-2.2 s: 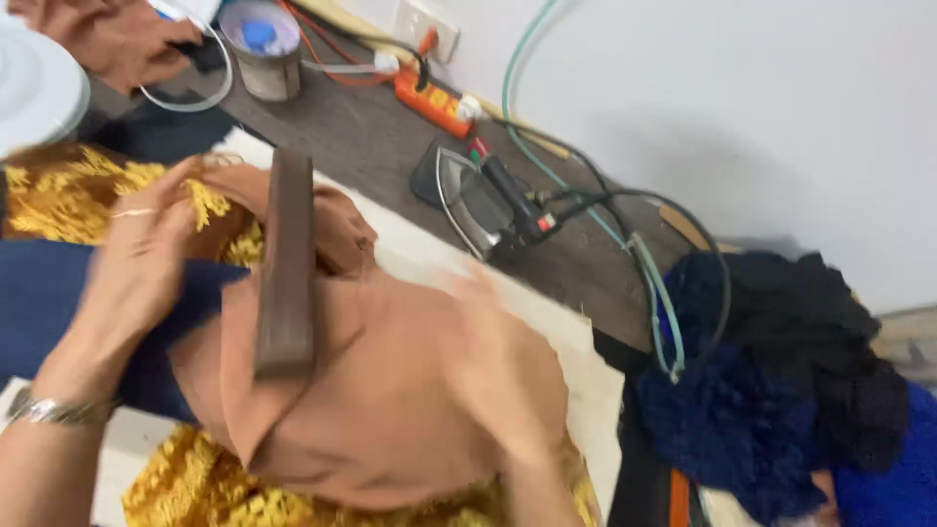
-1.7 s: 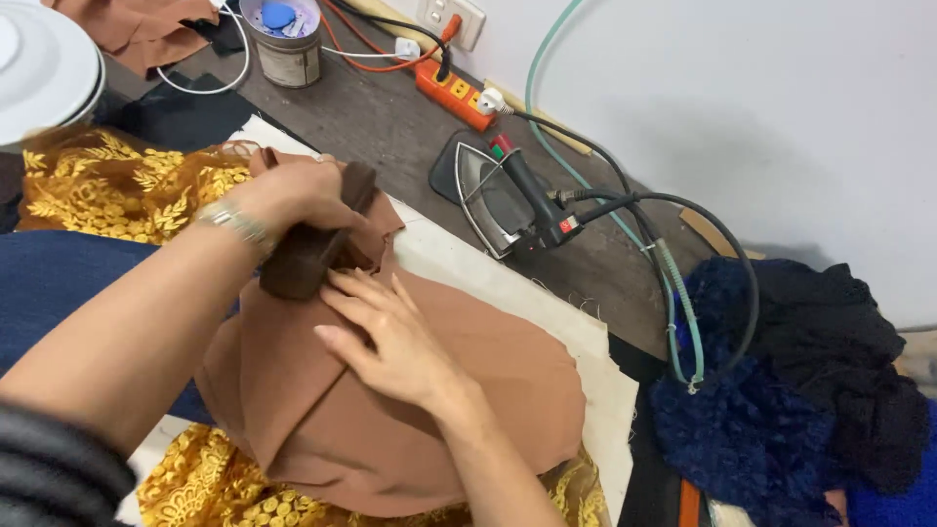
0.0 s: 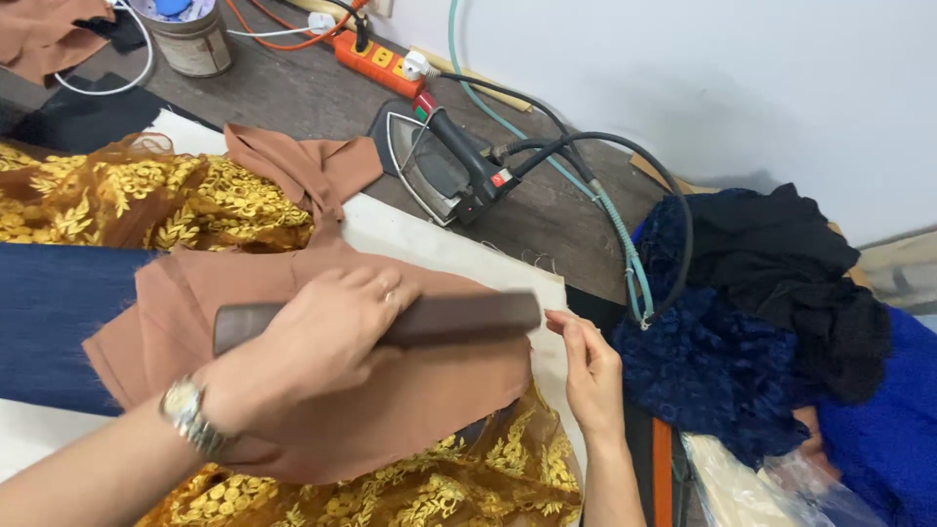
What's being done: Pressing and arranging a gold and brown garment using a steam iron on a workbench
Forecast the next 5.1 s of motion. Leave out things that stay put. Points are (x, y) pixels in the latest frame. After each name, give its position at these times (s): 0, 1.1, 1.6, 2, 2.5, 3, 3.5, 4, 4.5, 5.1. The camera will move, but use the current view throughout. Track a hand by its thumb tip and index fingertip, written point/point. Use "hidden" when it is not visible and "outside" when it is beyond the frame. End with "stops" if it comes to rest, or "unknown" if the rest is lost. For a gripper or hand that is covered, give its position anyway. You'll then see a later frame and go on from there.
dark wooden clapper block: (381, 322) hidden (40, 476) stops
tan pressing cloth: (322, 366) (322, 366) (351, 352) (271, 241) (185, 121) stops
gold embroidered brown lace garment: (425, 490) (425, 490) (425, 490) (425, 490) (425, 490) (422, 436) (417, 441) stops
right hand: (571, 325)/(548, 315) (551, 383)/(538, 343) (551, 376)/(534, 362) (564, 364)/(547, 356) (453, 363)/(449, 314) (535, 331)/(523, 306) (543, 322)/(508, 321) (531, 305)/(492, 311) (536, 346)/(533, 347) (565, 354)/(557, 335)

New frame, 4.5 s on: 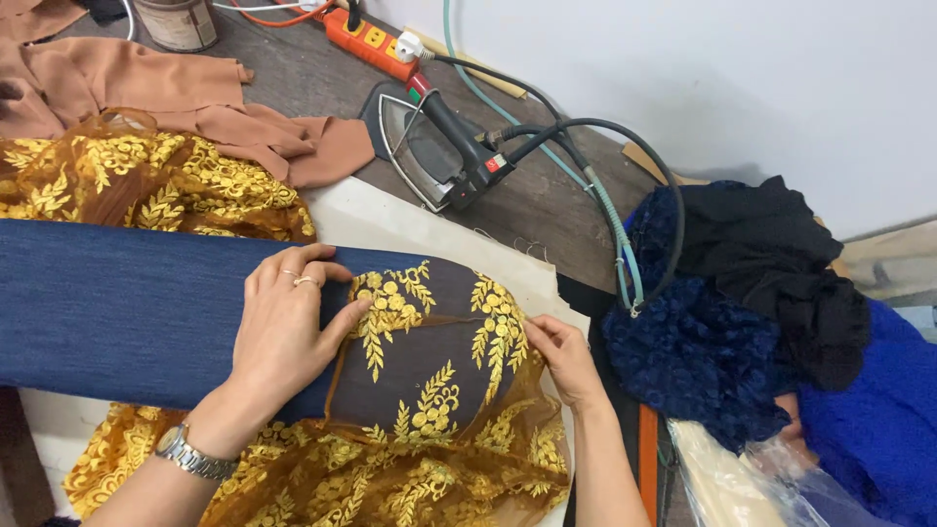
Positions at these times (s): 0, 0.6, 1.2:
gold embroidered brown lace garment: (403, 427) (403, 415) (349, 394)
left hand: (362, 305)/(345, 282) (304, 317)/(300, 320) (207, 347)/(200, 347)
right hand: (525, 326)/(522, 328) (553, 330)/(546, 312) (480, 300)/(482, 275)

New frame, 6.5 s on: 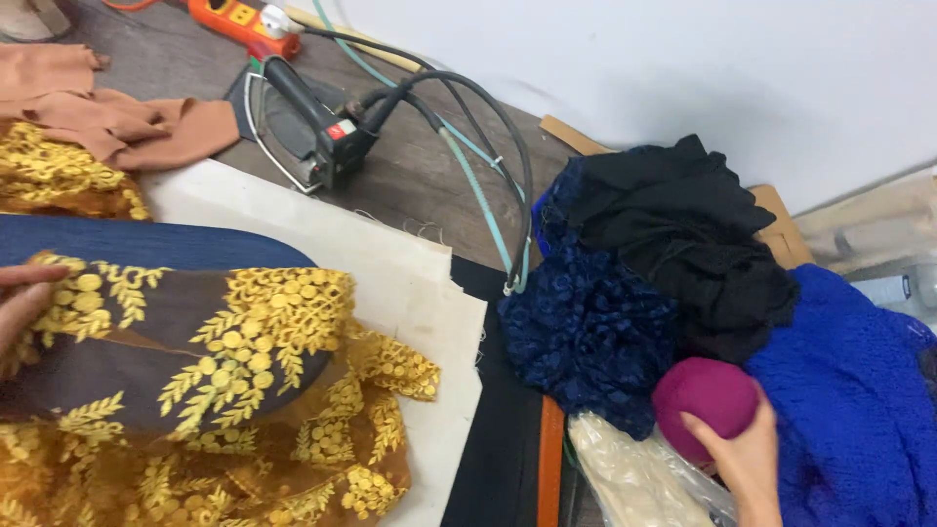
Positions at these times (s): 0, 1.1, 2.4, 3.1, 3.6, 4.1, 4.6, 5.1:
gold embroidered brown lace garment: (190, 410) outside (17, 351) outside outside (1, 254) outside outside
magenta round pressing ham: (704, 407) outside (136, 298) stops
steam iron: (305, 129) (305, 129) (305, 129) (305, 129) (305, 129) (285, 117) (388, 180) (231, 306)
left hand: (45, 288)/(64, 273) outside outside outside (75, 345)/(44, 197) (88, 283)/(77, 205) (79, 347)/(122, 235) outside
right hand: (686, 419)/(744, 380) outside (292, 243)/(299, 241) (200, 197)/(207, 140) (252, 127)/(255, 108) (232, 61)/(260, 85) (343, 97)/(366, 158) (137, 269)/(193, 283)

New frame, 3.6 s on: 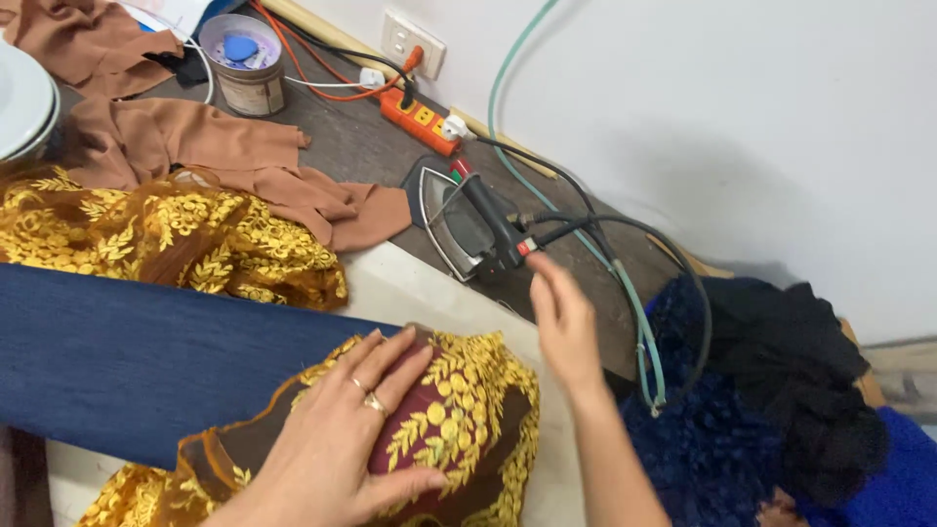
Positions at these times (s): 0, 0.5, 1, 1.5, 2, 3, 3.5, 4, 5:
dark wooden clapper block: (21, 477) (21, 477) (21, 477) (21, 477) (21, 477) (21, 461) (123, 462) (371, 466) (341, 254)
gold embroidered brown lace garment: (403, 454) (384, 390) (348, 460) (330, 503) (343, 501) outside outside outside (395, 494)
steam iron: (471, 224) (469, 222) (616, 329) (558, 464) (610, 469) (542, 442) (624, 460) (570, 377) (581, 429)
left hand: (446, 482)/(429, 350) (423, 413)/(430, 349) (488, 501)/(496, 396) (318, 412)/(340, 377) (320, 406)/(328, 395) (80, 450)/(3, 407) unknown
right hand: (538, 283)/(529, 260) (459, 185)/(474, 205) (628, 279)/(633, 326) (583, 463)/(595, 467) (622, 415)/(671, 458) (560, 346)/(621, 430) (623, 386)/(647, 449) (570, 348)/(596, 378) (558, 436)/(526, 415)

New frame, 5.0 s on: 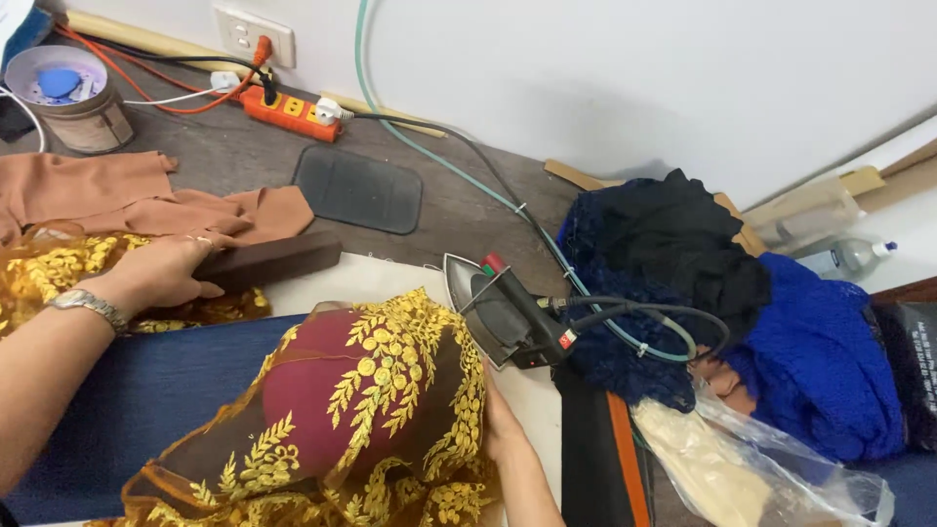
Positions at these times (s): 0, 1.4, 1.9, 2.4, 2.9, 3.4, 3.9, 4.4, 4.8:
dark wooden clapper block: (242, 266) hidden hidden hidden hidden hidden (216, 283) stops
gold embroidered brown lace garment: (337, 446) outside outside (243, 509) (237, 512) (214, 464) (216, 471) (207, 468) (204, 462)
left hand: (212, 297)/(235, 242) (148, 329)/(147, 334) (115, 311)/(127, 294) (142, 341)/(179, 300) (104, 357)/(152, 291) outside outside outside outside
right hand: (493, 360)/(467, 356) (662, 328)/(667, 315) (450, 257)/(447, 260) (443, 261)/(443, 271) (478, 268)/(474, 274) (438, 285)/(422, 261) (405, 309)/(426, 329) (459, 319)/(447, 327) (472, 337)/(466, 315)

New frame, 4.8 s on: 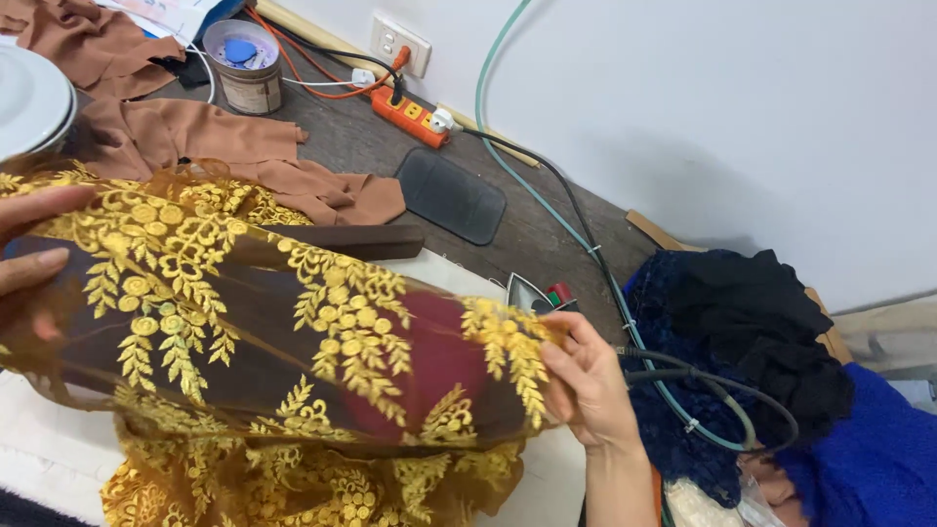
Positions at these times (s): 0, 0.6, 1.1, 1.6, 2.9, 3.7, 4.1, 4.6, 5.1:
gold embroidered brown lace garment: (300, 381) (313, 402) (321, 399) (316, 404) (285, 356) (286, 366) (284, 368) (280, 359) (287, 359)
left hand: (69, 257)/(90, 193) (261, 369)/(258, 301) (282, 509)/(278, 476) (409, 284)/(388, 296) (448, 380)/(449, 322) (441, 420)/(438, 356) (430, 423)/(438, 373) (422, 409)/(418, 349) (455, 427)/(425, 306)
right hand: (543, 347)/(540, 326) (552, 335)/(506, 330) (509, 385)/(495, 371) (513, 349)/(510, 371) (489, 375)/(484, 319) (436, 283)/(424, 285) (411, 289)/(428, 297) (461, 261)/(444, 260) (491, 362)/(498, 306)

